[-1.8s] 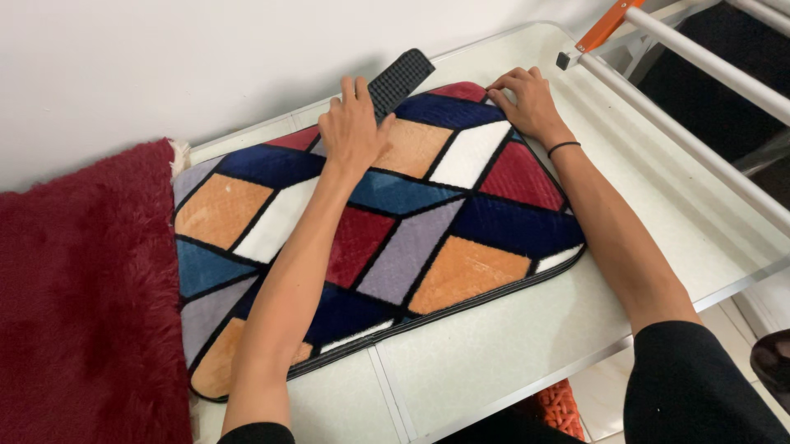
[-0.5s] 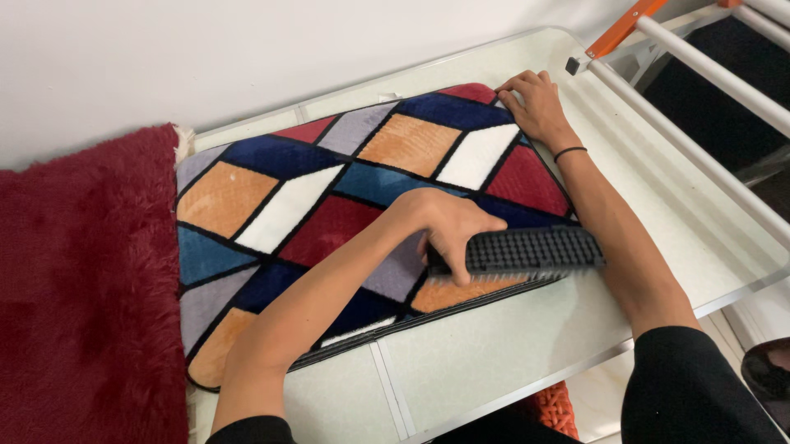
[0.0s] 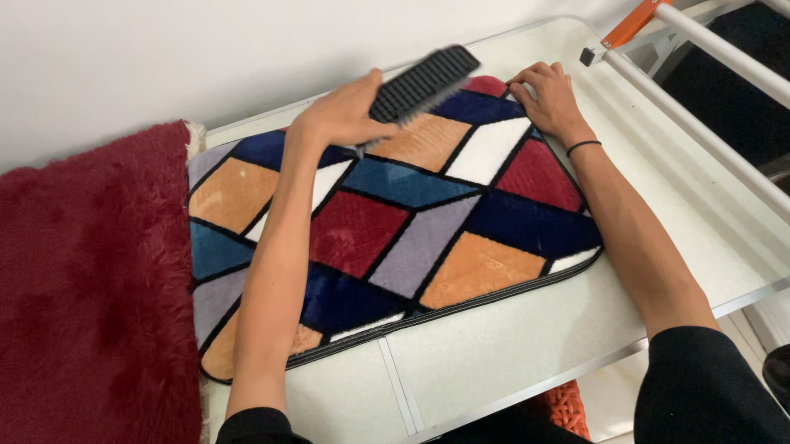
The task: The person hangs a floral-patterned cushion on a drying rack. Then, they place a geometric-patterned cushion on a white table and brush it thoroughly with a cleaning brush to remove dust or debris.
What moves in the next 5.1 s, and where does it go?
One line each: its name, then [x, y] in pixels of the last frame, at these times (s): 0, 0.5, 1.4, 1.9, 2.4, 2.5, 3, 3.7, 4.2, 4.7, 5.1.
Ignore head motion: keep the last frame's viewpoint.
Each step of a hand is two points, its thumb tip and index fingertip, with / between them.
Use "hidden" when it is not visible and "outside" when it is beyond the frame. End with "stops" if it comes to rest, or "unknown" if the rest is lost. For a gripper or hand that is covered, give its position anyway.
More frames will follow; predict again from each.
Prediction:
black cleaning brush: [417, 86] [395, 125] [490, 136] [310, 98] [309, 120] [302, 114] [321, 106] [275, 210] [276, 114] [257, 118] [239, 144]
geometric-patterned cushion: [393, 222] [393, 222] [393, 222] [392, 214] [314, 240] stops
left hand: [393, 135]/[379, 89] [355, 169]/[369, 116] [451, 180]/[444, 127] [297, 133]/[279, 89] [292, 139]/[271, 98] [278, 137]/[250, 97] [230, 156]/[229, 155] [230, 155]/[228, 150] [183, 156]/[182, 154] [212, 173]/[206, 159] [215, 170]/[206, 161]
right hand: [513, 88]/[511, 89] [510, 89]/[510, 89] [496, 108]/[508, 85] [497, 102]/[503, 77] [340, 134]/[324, 78] [341, 125]/[322, 79] [344, 126]/[352, 83] [311, 218]/[291, 174] [318, 149]/[300, 111] [298, 145]/[272, 111] [279, 170]/[249, 138]

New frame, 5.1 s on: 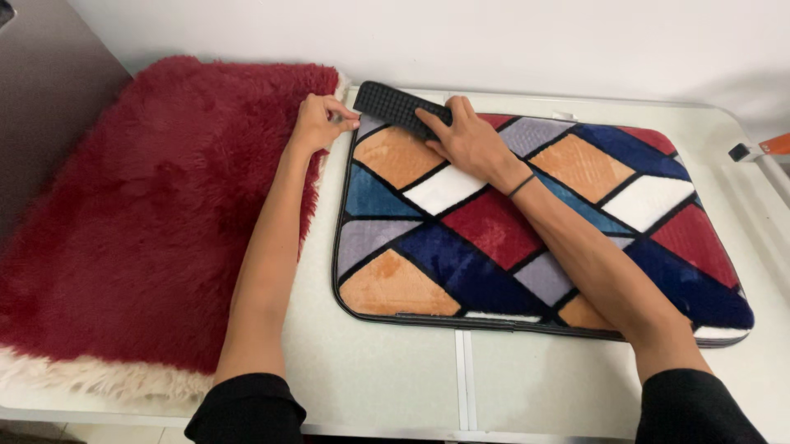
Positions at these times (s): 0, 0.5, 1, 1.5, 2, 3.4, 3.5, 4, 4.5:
black cleaning brush: [407, 110] [373, 217] [372, 343] [469, 72] [407, 155] [446, 106] [431, 120] [366, 239] [362, 345]
right hand: [428, 145]/[419, 108] [419, 247]/[392, 212] [433, 329]/[400, 309] [480, 126]/[491, 88] [435, 193]/[432, 154] [460, 146]/[470, 112] [451, 161]/[457, 125] [417, 262]/[398, 225] [433, 331]/[404, 296]

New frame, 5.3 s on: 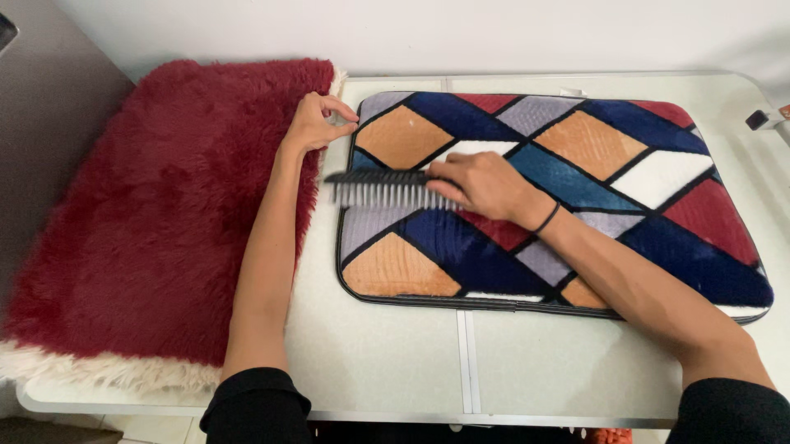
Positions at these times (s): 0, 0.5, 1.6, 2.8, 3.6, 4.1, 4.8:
black cleaning brush: [393, 189] [485, 82] [386, 193] [419, 75] [408, 187] [432, 334] [515, 87]
right hand: [431, 189]/[432, 176] [497, 108]/[521, 87] [428, 225]/[407, 184] [441, 104]/[443, 68] [457, 218]/[441, 177] [499, 344]/[467, 304] [539, 120]/[544, 89]

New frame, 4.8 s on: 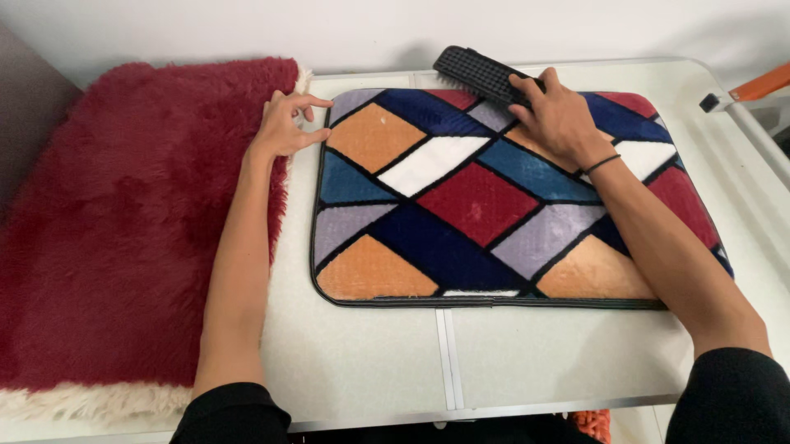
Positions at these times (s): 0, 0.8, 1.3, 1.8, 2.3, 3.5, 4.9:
black cleaning brush: [486, 76] [439, 131] [425, 184] [402, 376] [484, 67] [402, 252] [456, 185]
left hand: [326, 137]/[329, 109] [324, 139]/[327, 113] [322, 138]/[325, 112] [322, 137]/[324, 111] [323, 139]/[326, 113] [319, 137]/[324, 109] [398, 124]/[365, 84]
right hand: [512, 109]/[515, 77] [469, 173]/[472, 132] [467, 227]/[444, 174] [471, 366]/[405, 337] [508, 121]/[511, 55] [464, 269]/[413, 231] [510, 230]/[493, 180]

